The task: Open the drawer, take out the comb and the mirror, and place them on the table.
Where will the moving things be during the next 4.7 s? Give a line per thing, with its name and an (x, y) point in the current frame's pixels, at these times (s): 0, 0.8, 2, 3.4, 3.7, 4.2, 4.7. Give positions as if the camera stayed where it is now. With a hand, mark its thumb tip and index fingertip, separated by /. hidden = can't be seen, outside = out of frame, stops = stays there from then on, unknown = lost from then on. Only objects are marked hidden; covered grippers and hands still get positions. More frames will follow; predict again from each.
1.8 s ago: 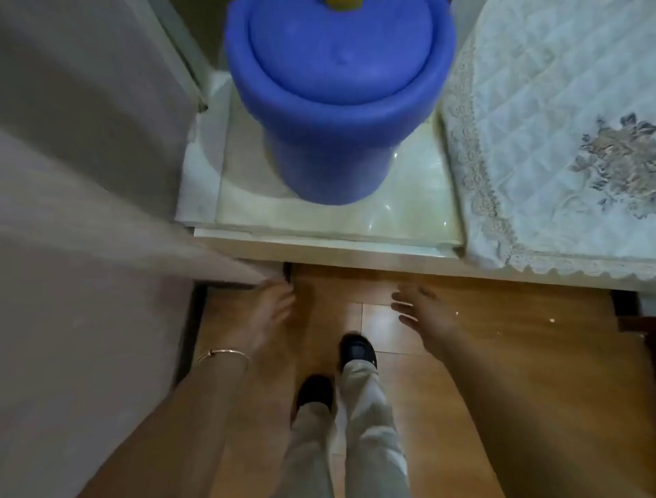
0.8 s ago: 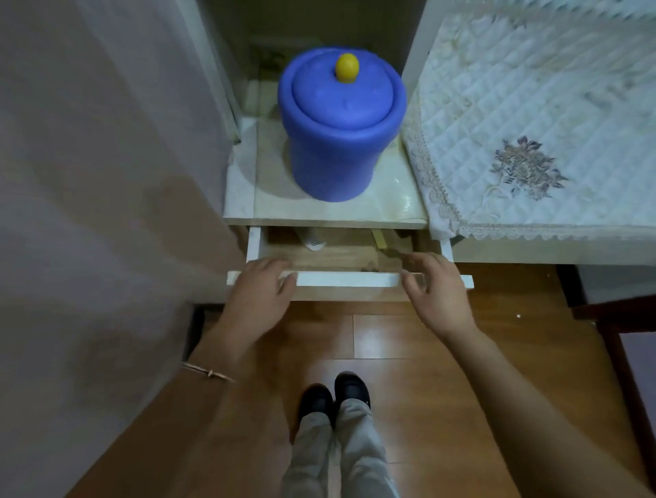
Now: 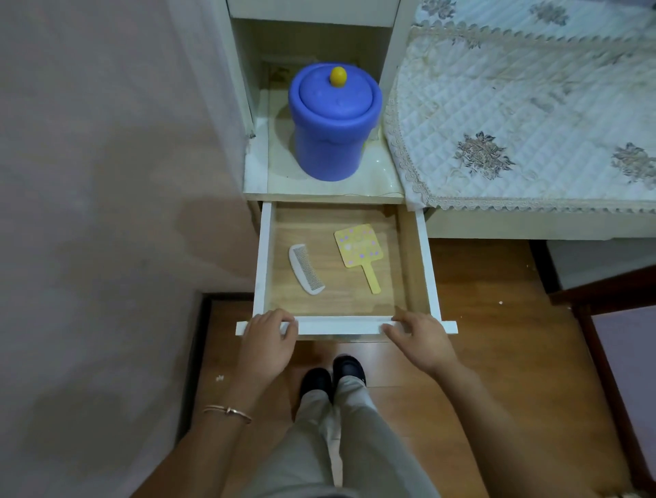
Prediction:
small white drawer with wooden bottom: (343, 272) (343, 270) (343, 270) (343, 270) (347, 269) (342, 265) (337, 229)
white comb: (304, 269) (304, 261) (389, 182) (452, 134) stops
yellow hand mirror: (360, 252) (364, 243) (433, 173) (495, 132) stops
left hand: (294, 321)/(293, 319) (317, 272)/(300, 266) (381, 185)/(383, 172) (349, 248)/(350, 245) (308, 323)/(302, 321) (292, 323)/(292, 314) (289, 245)/(284, 201)
right hand: (385, 322)/(393, 316) (375, 280)/(376, 277) (433, 207)/(434, 203) (445, 246)/(439, 243) (401, 326)/(408, 321) (393, 328)/(405, 321) (386, 249)/(394, 202)

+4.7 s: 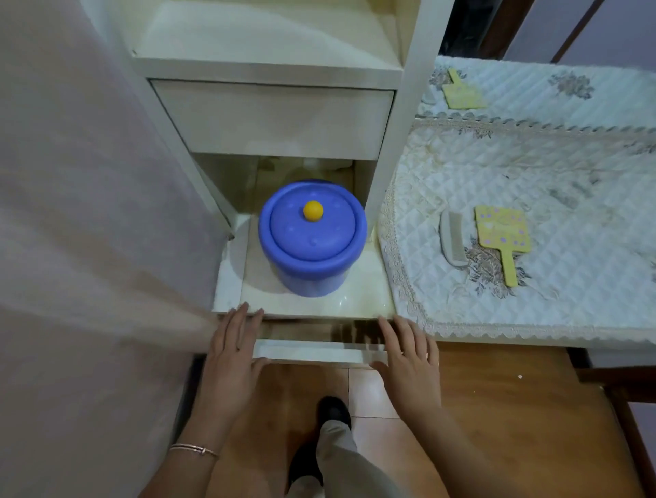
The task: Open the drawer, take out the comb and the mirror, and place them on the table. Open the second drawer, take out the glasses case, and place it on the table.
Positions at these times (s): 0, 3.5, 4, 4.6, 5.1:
small white drawer with wooden bottom: (320, 341) (297, 323) stops
wide white drawer: (574, 338) (574, 338) (551, 338) (583, 360) (621, 365)
left hand: (262, 363)/(258, 315) (544, 451)/(543, 450) (480, 347)/(477, 338) (506, 384)/(505, 377) (539, 366)/(516, 349)
right hand: (374, 371)/(384, 320) outside (582, 347)/(576, 340) (615, 398)/(602, 394) (653, 366)/(640, 357)

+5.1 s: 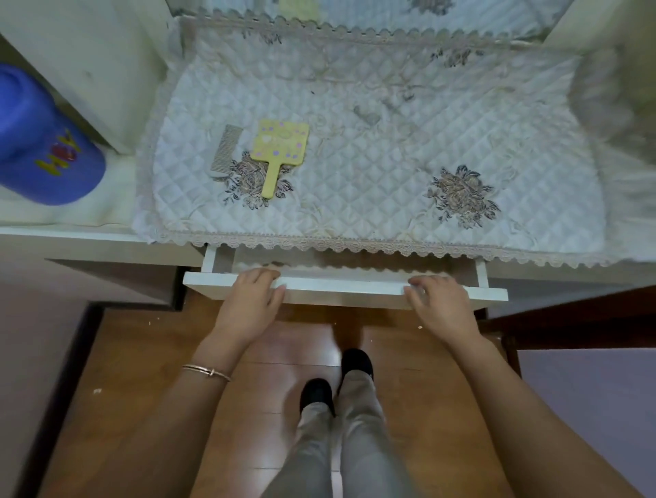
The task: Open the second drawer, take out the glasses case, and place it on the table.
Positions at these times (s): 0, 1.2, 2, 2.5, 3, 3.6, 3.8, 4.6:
wide white drawer: (345, 277) (336, 379) (332, 337) (332, 337) (332, 337) (332, 337) (335, 330) (342, 288)
pale glasses case with snap flap: hidden (335, 339) (325, 329) (322, 254) (358, 163) (345, 157) stops
left hand: (282, 283)/(277, 269) (266, 411)/(253, 440) (244, 382)/(247, 370) (223, 373)/(190, 341) (227, 362)/(189, 327) (250, 376)/(248, 396) (265, 389)/(254, 408) (280, 303)/(264, 255)
right hand: (407, 285)/(411, 280) (408, 418)/(424, 451) (325, 345)/(342, 339) (336, 267)/(343, 255) (342, 196)/(375, 164) (363, 336)/(364, 330) (386, 406)/(391, 387) (392, 316)/(402, 267)

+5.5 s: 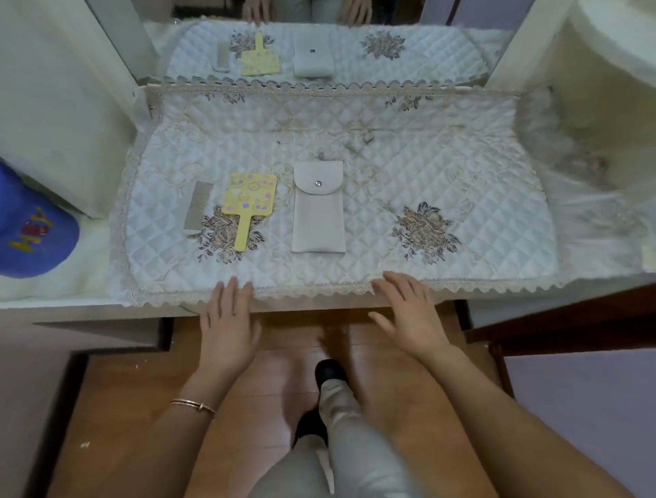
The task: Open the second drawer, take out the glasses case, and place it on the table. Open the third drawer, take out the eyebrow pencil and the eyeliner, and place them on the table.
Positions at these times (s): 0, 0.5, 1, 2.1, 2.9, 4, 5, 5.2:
small white drawer with wooden bottom: hidden (533, 295) (533, 295) (533, 295) (545, 303) (567, 330) (558, 366) (558, 366)
thin silver eyebrow pencil: hidden hidden hidden hidden hidden (552, 318) (552, 318) (554, 355)
black eyeliner pen: hidden hidden hidden hidden hidden (621, 314) (621, 314) (635, 349)
right hand: (374, 315)/(377, 285) outside outside (637, 407)/(633, 409) (560, 303)/(556, 301) (644, 346)/(628, 339) (640, 390)/(631, 392) (627, 369)/(615, 342)

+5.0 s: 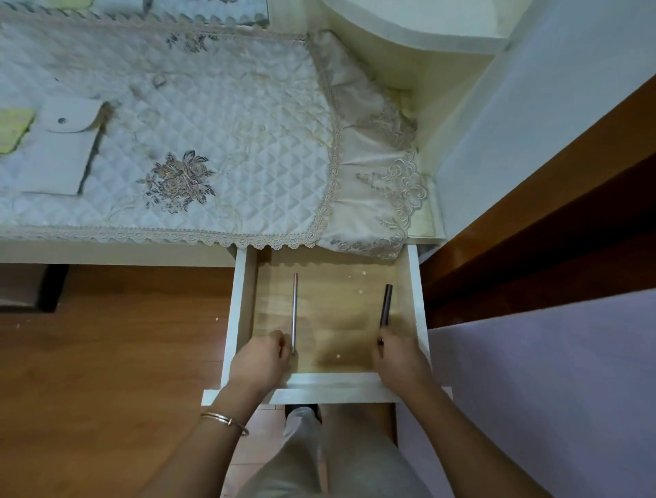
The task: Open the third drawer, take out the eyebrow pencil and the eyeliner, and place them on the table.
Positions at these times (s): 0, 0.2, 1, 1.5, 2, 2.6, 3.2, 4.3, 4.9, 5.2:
small white drawer with wooden bottom: (328, 320) (328, 320) (328, 320) (328, 320) (328, 320) (328, 320) (328, 315) (331, 258) (343, 249) (343, 249)
thin silver eyebrow pencil: (294, 311) (294, 304) (310, 273) (170, 162) (147, 152) (157, 164) stops
black eyeliner pen: (385, 310) (384, 301) (343, 282) (262, 178) (209, 162) (213, 157) stops
left hand: (284, 339)/(284, 343) (293, 325)/(290, 321) (299, 298)/(300, 295) (171, 187)/(167, 181) (142, 172)/(144, 170) (230, 280)/(237, 272) (283, 400)/(276, 386) (274, 255)/(279, 221) (261, 284)/(264, 273) (245, 485)/(245, 479)
right hand: (377, 340)/(375, 343) (385, 322)/(390, 298) (343, 298)/(345, 285) (261, 183)/(261, 163) (200, 156)/(213, 149) (321, 261)/(319, 253) (386, 410)/(390, 395) (373, 261)/(387, 225) (391, 291)/(391, 257) (394, 396)/(393, 387)

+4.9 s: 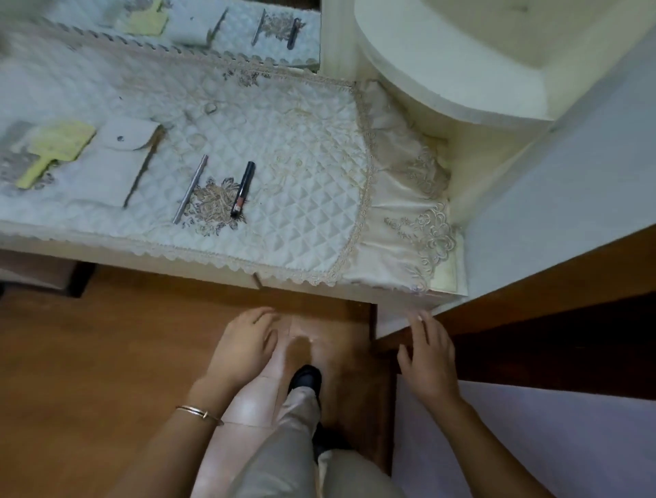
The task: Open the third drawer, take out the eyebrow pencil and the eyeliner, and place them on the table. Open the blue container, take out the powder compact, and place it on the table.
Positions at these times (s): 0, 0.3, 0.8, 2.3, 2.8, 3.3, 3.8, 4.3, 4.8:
left hand: (273, 326)/(277, 313) outside outside outside unknown
right hand: (404, 347)/(407, 310) (396, 459)/(395, 449) (283, 468)/(285, 453) outside outside outside outside outside outside

